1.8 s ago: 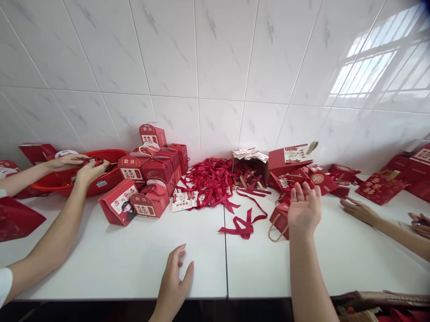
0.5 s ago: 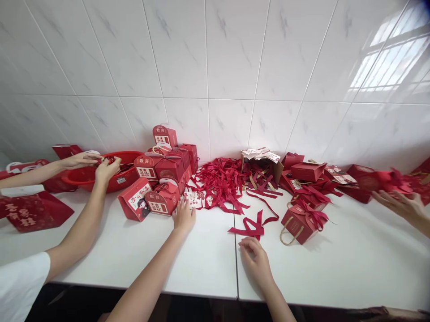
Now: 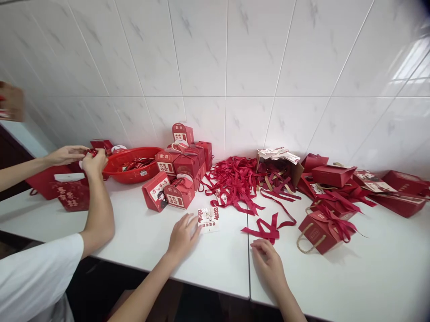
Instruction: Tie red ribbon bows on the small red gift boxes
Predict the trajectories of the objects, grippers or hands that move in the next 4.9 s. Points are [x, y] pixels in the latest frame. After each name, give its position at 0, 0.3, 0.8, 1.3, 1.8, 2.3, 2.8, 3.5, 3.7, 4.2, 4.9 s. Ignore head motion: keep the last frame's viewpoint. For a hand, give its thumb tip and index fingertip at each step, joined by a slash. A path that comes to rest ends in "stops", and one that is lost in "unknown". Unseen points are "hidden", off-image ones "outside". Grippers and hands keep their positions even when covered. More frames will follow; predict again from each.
red gift box with wedding couple picture: [157, 192] [156, 191] [174, 245] [231, 263] [231, 263] [232, 255] [233, 249] [235, 239] stops
gold handle strap: hidden hidden hidden hidden hidden hidden [269, 177] [234, 254] [235, 260] [240, 268] [245, 288]
left hand: [198, 224]/[197, 216] [159, 188]/[152, 183] [165, 235]/[162, 232] [222, 252]/[218, 239] [222, 252]/[224, 256] unknown
right hand: [255, 248]/[251, 249] [254, 248]/[251, 249] [249, 251]/[248, 239] [249, 246]/[245, 243] [255, 192]/[254, 192] [264, 183]/[264, 179] [263, 179]/[263, 181] [242, 274]/[246, 277] [242, 282]/[243, 261] [246, 274]/[243, 270] [244, 312]/[242, 309]

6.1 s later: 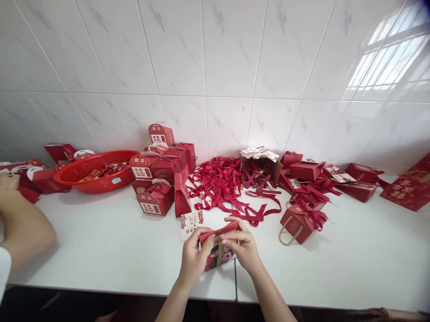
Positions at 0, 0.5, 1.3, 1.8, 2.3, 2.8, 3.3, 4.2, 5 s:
red gift box with wedding couple picture: [218, 246] [225, 255] [225, 258] [224, 259] [232, 255] [230, 267] [236, 262] [234, 265] [223, 269]
gold handle strap: [221, 253] [226, 261] [229, 265] [227, 260] [216, 264] [200, 271] [213, 290] [214, 288] [213, 296]
left hand: [214, 234]/[215, 234] [220, 243]/[222, 244] [219, 244]/[222, 245] [229, 263]/[217, 246] [208, 269]/[205, 277] [198, 260]/[188, 256] [219, 278]/[220, 278] [221, 273]/[221, 270] [221, 282]/[223, 284]
right hand: [223, 241]/[221, 236] [227, 250]/[224, 246] [229, 249]/[223, 249] [227, 251]/[235, 251] [239, 256]/[247, 255] [230, 285]/[240, 279] [231, 282]/[238, 278] [226, 281]/[232, 276] [225, 284]/[235, 284]

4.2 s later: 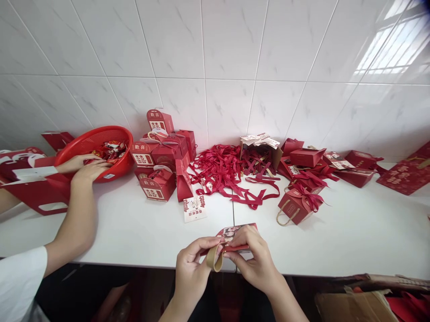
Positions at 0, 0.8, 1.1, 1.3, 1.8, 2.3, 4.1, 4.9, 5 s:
red gift box with wedding couple picture: [233, 240] [225, 242] [225, 248] [224, 250] [229, 255] [231, 262] [259, 276] [342, 220] [340, 219]
gold handle strap: [214, 259] [215, 265] [217, 261] [216, 261] [221, 255] [223, 244] [289, 238] [383, 215] [376, 209]
left hand: [221, 247]/[221, 244] [221, 254]/[223, 256] [222, 254]/[225, 253] [222, 252]/[223, 243] [226, 250]/[221, 243] [228, 247]/[224, 238] [227, 274]/[234, 246] [265, 253]/[271, 237] [260, 248]/[265, 235]
right hand: [226, 253]/[231, 249] [225, 256]/[234, 255] [226, 254]/[234, 255] [226, 255]/[234, 254] [229, 248]/[236, 250] [230, 248]/[227, 246] [287, 279]/[282, 263] [344, 232]/[351, 228] unknown

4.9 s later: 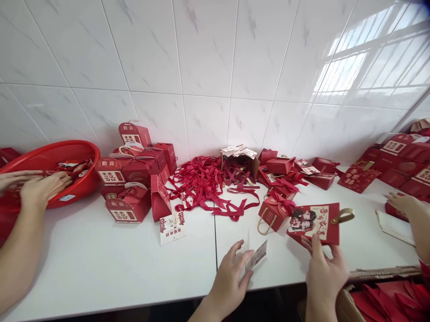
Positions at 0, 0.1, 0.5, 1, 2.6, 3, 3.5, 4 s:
red floral gift box: [160, 199] [160, 199] [160, 199] [158, 200] [212, 257] [212, 256] hidden hidden
gold handle strap: [344, 216] [338, 211] [320, 196] stops
white tag card with red lettering: [256, 258] [254, 253] [212, 243] [185, 224] stops
left hand: [247, 270]/[253, 252] [243, 266]/[247, 249] [206, 248]/[190, 229] [168, 210]/[141, 201] [202, 248]/[204, 248] [201, 249]/[203, 248] unknown

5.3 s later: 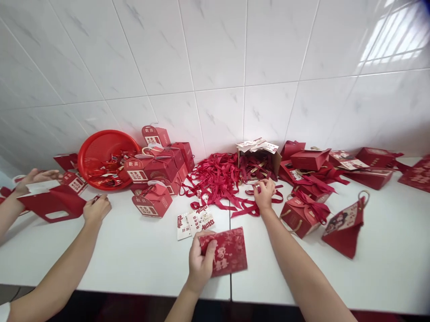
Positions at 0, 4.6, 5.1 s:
red handle strap: [259, 189] outside outside
left hand: [213, 239]/[212, 236] [99, 199]/[106, 204] [97, 189]/[113, 196]
right hand: [256, 185]/[255, 185] outside unknown

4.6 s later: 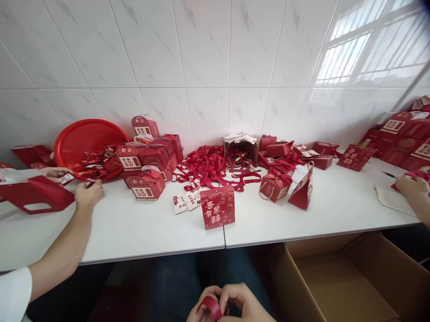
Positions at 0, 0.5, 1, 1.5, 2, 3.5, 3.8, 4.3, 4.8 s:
red floral gift box: [218, 207] [218, 207] [218, 207] [217, 207] [217, 212] [218, 214] [220, 224] [217, 234] [218, 234]
red handle strap: [210, 307] [216, 293] [221, 308] [241, 219] [215, 201] [210, 203] [209, 219] [209, 225] [209, 229]
left hand: [96, 179]/[101, 184] [94, 168]/[109, 177] [174, 272]/[192, 261] [202, 217]/[193, 199] [205, 201]/[206, 195] [207, 207]/[201, 191] [209, 214]/[211, 212] [210, 220]/[211, 220] [212, 225]/[213, 225]

